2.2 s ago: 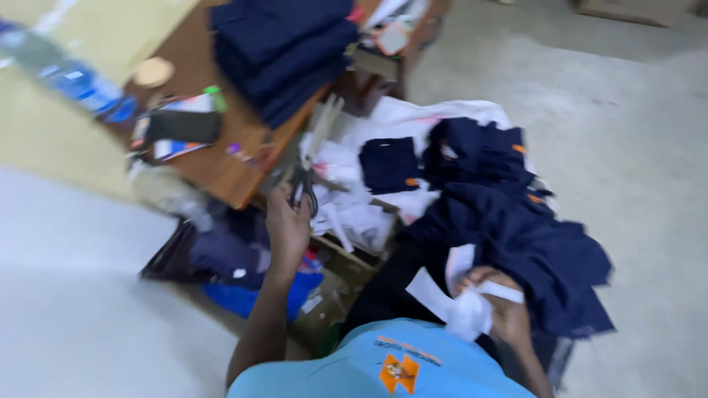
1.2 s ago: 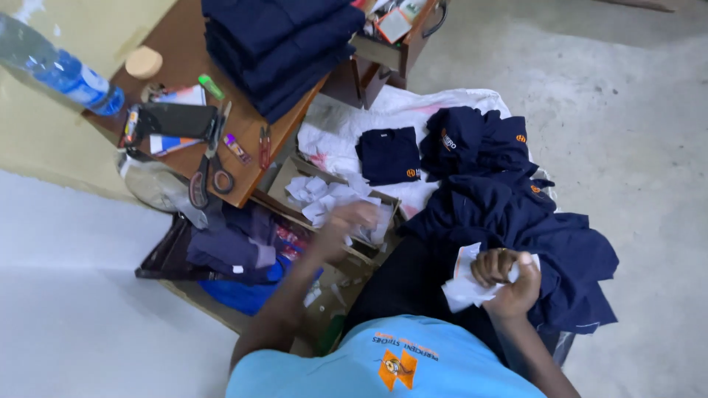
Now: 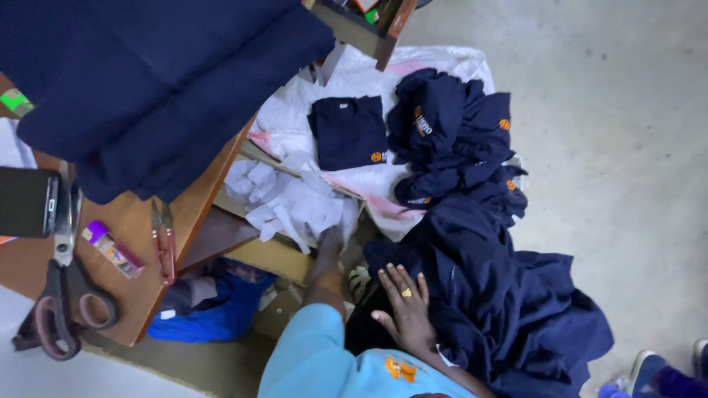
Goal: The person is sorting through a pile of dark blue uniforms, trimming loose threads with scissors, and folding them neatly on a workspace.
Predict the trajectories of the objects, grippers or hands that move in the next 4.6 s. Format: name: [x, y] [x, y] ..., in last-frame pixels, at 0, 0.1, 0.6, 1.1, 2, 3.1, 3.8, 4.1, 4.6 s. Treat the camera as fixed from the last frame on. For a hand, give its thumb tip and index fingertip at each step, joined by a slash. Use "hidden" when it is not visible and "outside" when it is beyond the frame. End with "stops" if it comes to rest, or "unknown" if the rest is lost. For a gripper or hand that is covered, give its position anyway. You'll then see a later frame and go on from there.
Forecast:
navy shirt with orange logo: [498, 304] [498, 304] [493, 291] [510, 325] [456, 258] [475, 151] [461, 144] [410, 135] [464, 249]
left hand: [348, 241]/[347, 225] [344, 235]/[343, 224] [449, 362]/[470, 326] outside/[584, 395] [415, 254]/[405, 245] [397, 184]/[391, 182] [279, 50]/[287, 55] [255, 161]/[208, 152] outside
right hand: [372, 311]/[380, 274] [376, 308]/[378, 279] [468, 383]/[496, 362] outside [614, 381]/[625, 376] [653, 304]/[645, 302] outside [664, 361]/[637, 343] outside

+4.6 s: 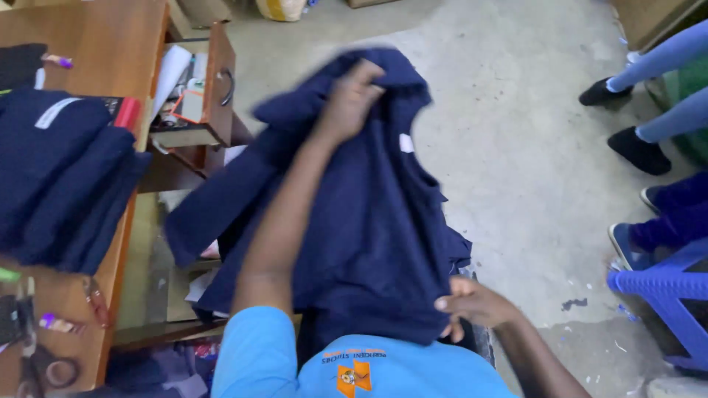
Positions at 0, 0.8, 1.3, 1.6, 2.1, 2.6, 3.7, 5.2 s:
navy shirt with orange logo: [348, 216] [391, 249] [386, 246] [383, 247] [378, 225] [384, 230] [369, 262] [392, 244]
left hand: [381, 90]/[385, 79] [361, 310]/[365, 293] [317, 282]/[327, 267] [243, 285]/[248, 271] [234, 227]/[235, 225] [265, 270]/[267, 259] [234, 286]/[227, 293] [406, 199]/[399, 194]
right hand: [437, 307]/[439, 321] [419, 321]/[403, 311] [435, 294]/[422, 290] [439, 274]/[431, 278] [460, 223]/[445, 234] [473, 275]/[469, 259] [489, 273]/[497, 277] [469, 232]/[436, 255]

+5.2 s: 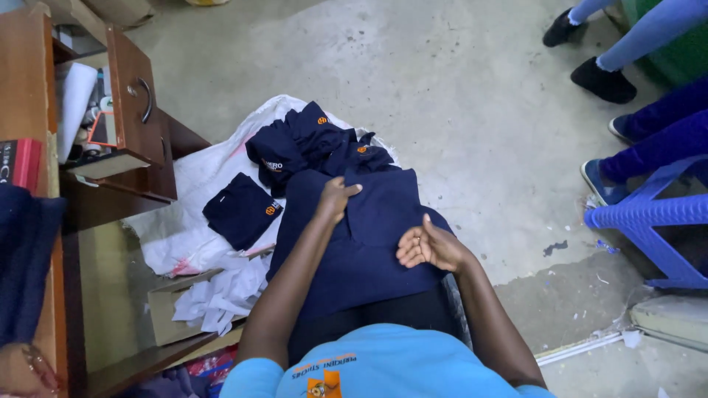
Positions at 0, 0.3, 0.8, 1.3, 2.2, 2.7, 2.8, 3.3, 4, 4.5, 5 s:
navy shirt with orange logo: [360, 238] [360, 234] [356, 232] [355, 247] [344, 240] [351, 247] [354, 250] [367, 251] [373, 233] [366, 242] [361, 246]
left hand: [365, 189]/[358, 183] [405, 282]/[411, 279] [377, 277]/[386, 271] [311, 187]/[308, 184] [248, 224]/[247, 220] [245, 279]/[247, 262] [249, 291]/[251, 277] [321, 218]/[323, 214] [377, 209]/[376, 215] [374, 216]/[367, 208] [340, 228]/[337, 214]
right hand: [429, 216]/[402, 245] [461, 203]/[430, 229] [436, 206]/[442, 206] [373, 169]/[388, 172] [469, 174]/[471, 174] [457, 216]/[451, 215] [456, 219]/[451, 218] [446, 196]/[441, 206] [441, 189]/[438, 189] [432, 183]/[433, 180] [444, 174]/[438, 169]

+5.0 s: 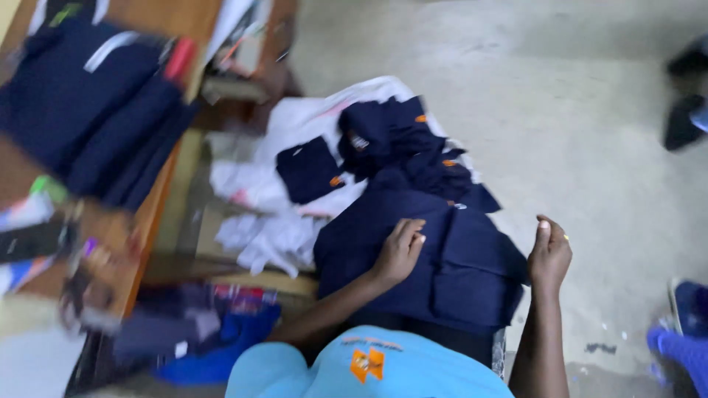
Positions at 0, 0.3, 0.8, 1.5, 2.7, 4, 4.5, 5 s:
navy shirt with orange logo: [420, 260] [398, 264] [394, 262] [362, 262] [404, 269] [400, 264] [388, 276] [411, 266]
left hand: [421, 238]/[424, 224] [331, 290]/[337, 282] [325, 285]/[322, 276] [293, 230]/[293, 213] [385, 306]/[387, 295] [327, 241]/[330, 216] [318, 255]/[318, 218] [472, 269]/[456, 235]
right hand: [542, 230]/[537, 222] [448, 241]/[456, 225] [361, 245]/[373, 223] [359, 237]/[362, 218] [393, 304]/[399, 295] [374, 267]/[394, 238] [358, 288]/[366, 247] [397, 354]/[391, 331]

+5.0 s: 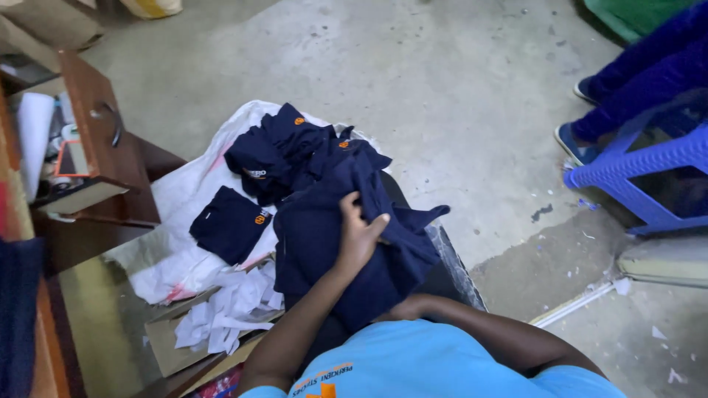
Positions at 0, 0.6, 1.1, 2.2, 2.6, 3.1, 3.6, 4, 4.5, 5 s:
navy shirt with orange logo: [345, 243] [346, 236] [345, 231] [327, 223] [326, 242] [288, 242] [221, 230] stops
navy shirt with orange logo and white backing: hidden hidden hidden hidden [409, 214] [409, 214] [409, 214] [383, 223] [377, 224] [364, 237]
wooden desk drawer: [75, 142] [75, 142] [75, 142] [75, 142] [75, 142] [75, 142] [75, 142] [50, 131] [5, 135] [15, 175]
left hand: [382, 213]/[355, 195] [428, 278]/[414, 239] [403, 247]/[413, 230] [291, 246]/[277, 228] [234, 239]/[247, 233] [231, 282]/[225, 273] [193, 260]/[179, 266] [150, 156]/[134, 146] [91, 167]/[45, 168] [289, 247]/[296, 243]
right hand: [384, 322]/[369, 308] [438, 221]/[444, 223] [427, 242]/[425, 245] [377, 238]/[380, 195] [350, 227]/[346, 207] [246, 218]/[250, 199] [257, 198]/[257, 198] [260, 203]/[261, 196] [277, 199]/[276, 193] [368, 228]/[375, 222]

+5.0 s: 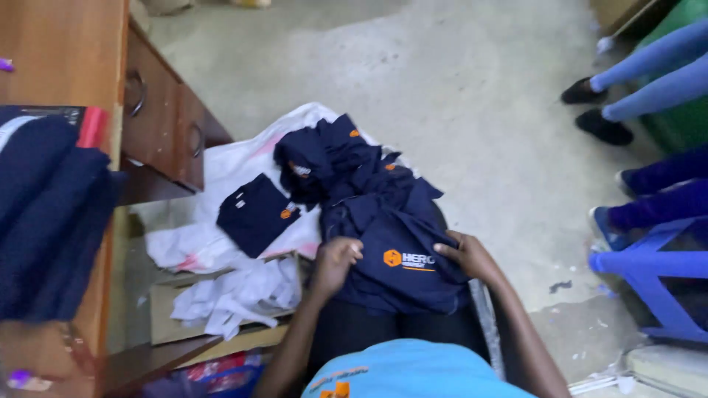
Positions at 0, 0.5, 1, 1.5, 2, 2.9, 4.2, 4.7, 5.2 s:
navy shirt with orange logo and white backing: [393, 256] [378, 256] [377, 241] [377, 229] [378, 235] [376, 229] [380, 226] [381, 231] [383, 221]
left hand: [350, 243]/[356, 241] [378, 273]/[376, 271] [384, 284]/[362, 280] [373, 268]/[365, 240] [379, 271]/[379, 257] [433, 296]/[442, 288] [383, 282]/[370, 262] [371, 295]/[370, 278] [402, 311]/[392, 276]
right hand: [434, 246]/[439, 242] [425, 371]/[413, 370] [437, 216]/[429, 204] [404, 261]/[394, 262] [415, 265]/[396, 274] [445, 217]/[442, 219] [414, 289]/[413, 290] [412, 287]/[404, 274] [398, 305]/[395, 297]

